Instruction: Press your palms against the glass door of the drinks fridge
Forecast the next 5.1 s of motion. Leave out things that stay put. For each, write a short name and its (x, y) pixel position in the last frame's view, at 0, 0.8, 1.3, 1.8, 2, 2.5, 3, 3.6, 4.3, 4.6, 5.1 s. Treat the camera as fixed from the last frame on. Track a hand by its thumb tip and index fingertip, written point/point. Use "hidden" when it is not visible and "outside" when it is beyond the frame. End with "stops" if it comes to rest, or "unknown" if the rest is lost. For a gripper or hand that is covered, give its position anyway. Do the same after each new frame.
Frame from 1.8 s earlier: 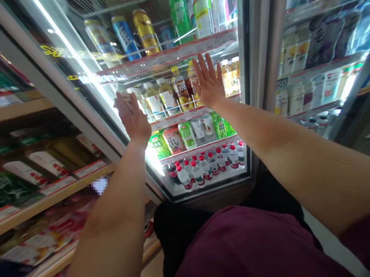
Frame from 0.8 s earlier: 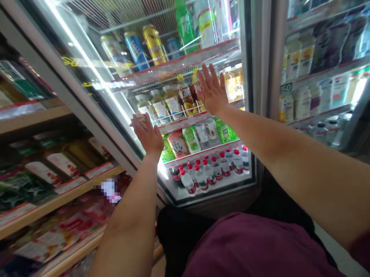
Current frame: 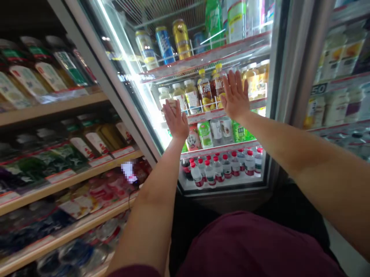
small white wiping tissue: (171, 106) (191, 89) (213, 80) (214, 102) (214, 85) (214, 90) (210, 105) (212, 91) (211, 100) (210, 98) (209, 102)
left hand: (181, 113)/(175, 101) (190, 97)/(186, 83) (192, 111)/(187, 98) (191, 114)/(185, 102) stops
right hand: (221, 98)/(222, 79) (198, 102)/(188, 92) (214, 92)/(201, 86) (212, 110)/(203, 111) (215, 97)/(202, 96) (215, 105)/(202, 98) (210, 112)/(197, 110) (214, 104)/(199, 100) (212, 106)/(198, 105) stops

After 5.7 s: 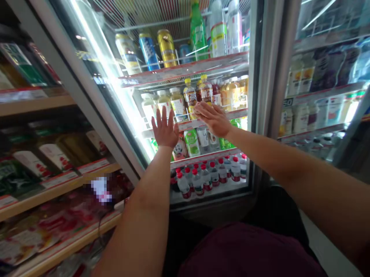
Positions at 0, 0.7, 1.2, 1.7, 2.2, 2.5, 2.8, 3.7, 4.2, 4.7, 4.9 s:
small white wiping tissue: (203, 110) (209, 110) (203, 100) (203, 87) (199, 83) (197, 89) (191, 97) (190, 94) (203, 86) (207, 99) (209, 88)
left hand: (177, 124)/(173, 110) (174, 116)/(168, 104) (169, 103)/(157, 90) (170, 102)/(158, 90) (169, 103)/(159, 88) stops
right hand: (204, 120)/(192, 115) (210, 118)/(197, 114) (204, 108)/(190, 102) (203, 102)/(190, 94) (200, 97)/(187, 88) (198, 101)/(184, 94) (194, 106)/(179, 101) (194, 105)/(178, 99) (204, 101)/(190, 93) (209, 107)/(194, 102) (212, 104)/(198, 95)

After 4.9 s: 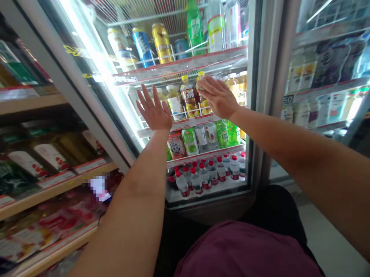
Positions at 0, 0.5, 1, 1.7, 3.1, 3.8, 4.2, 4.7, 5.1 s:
small white wiping tissue: (205, 85) (209, 85) (210, 96) (226, 79) (215, 88) (199, 88) (198, 96) (196, 90) (192, 92)
right hand: (208, 101)/(194, 92) (209, 102)/(196, 92) (211, 103)/(199, 97) (219, 93)/(211, 81) (212, 102)/(202, 89) (198, 102)/(186, 92) (201, 108)/(186, 103) (198, 105)/(182, 98) (195, 106)/(177, 100)

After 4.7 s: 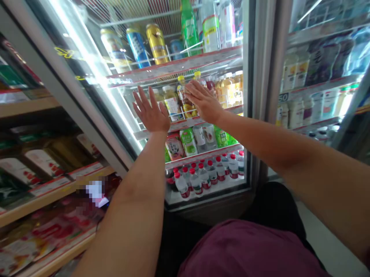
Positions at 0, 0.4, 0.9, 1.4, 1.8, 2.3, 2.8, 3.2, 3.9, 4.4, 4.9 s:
small white wiping tissue: (194, 91) (189, 93) (187, 103) (188, 110) (188, 106) (190, 94) (191, 85) (188, 104) (190, 99) (190, 99) (184, 97)
right hand: (196, 105)/(179, 99) (193, 107)/(175, 101) (192, 112)/(174, 108) (194, 114)/(177, 112) (195, 110)/(177, 108) (194, 104)/(179, 97) (197, 98)/(180, 89) (195, 117)/(176, 112) (194, 112)/(179, 105) (192, 113)/(179, 106) (191, 109)/(173, 100)

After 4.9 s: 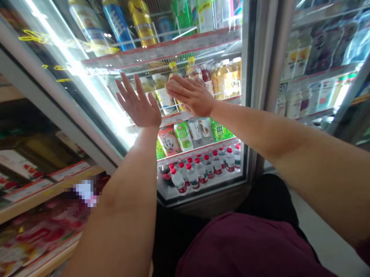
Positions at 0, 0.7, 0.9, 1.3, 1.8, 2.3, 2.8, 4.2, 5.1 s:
small white wiping tissue: (176, 86) (172, 89) (181, 74) (170, 96) (173, 86) (174, 98) (175, 88) (176, 77) (177, 84)
right hand: (185, 100)/(164, 90) (180, 102)/(160, 99) (187, 86)/(168, 73) (177, 105)/(155, 98) (178, 98)/(159, 91) (182, 104)/(161, 100) (182, 98)/(162, 94) (182, 95)/(162, 86) (183, 94)/(163, 89)

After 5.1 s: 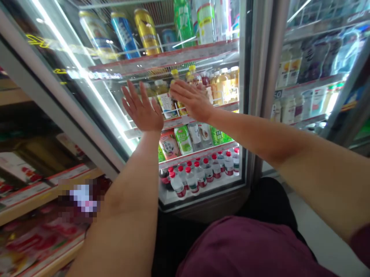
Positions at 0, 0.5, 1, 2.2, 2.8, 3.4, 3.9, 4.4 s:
small white wiping tissue: (179, 90) (177, 104) (177, 102) (177, 103) (175, 95) (175, 103) (188, 114) (185, 110)
left hand: (155, 99)/(141, 84) (155, 99)/(140, 84) (152, 97)/(142, 86) (154, 97)/(140, 85) (178, 101)/(180, 94) (183, 115)/(184, 96) (185, 117)/(198, 111) (182, 118)/(196, 110)
right hand: (185, 100)/(166, 94) (183, 108)/(165, 105) (182, 106)/(164, 105) (182, 110)/(164, 102) (181, 101)/(171, 92) (203, 103)/(199, 84) stops

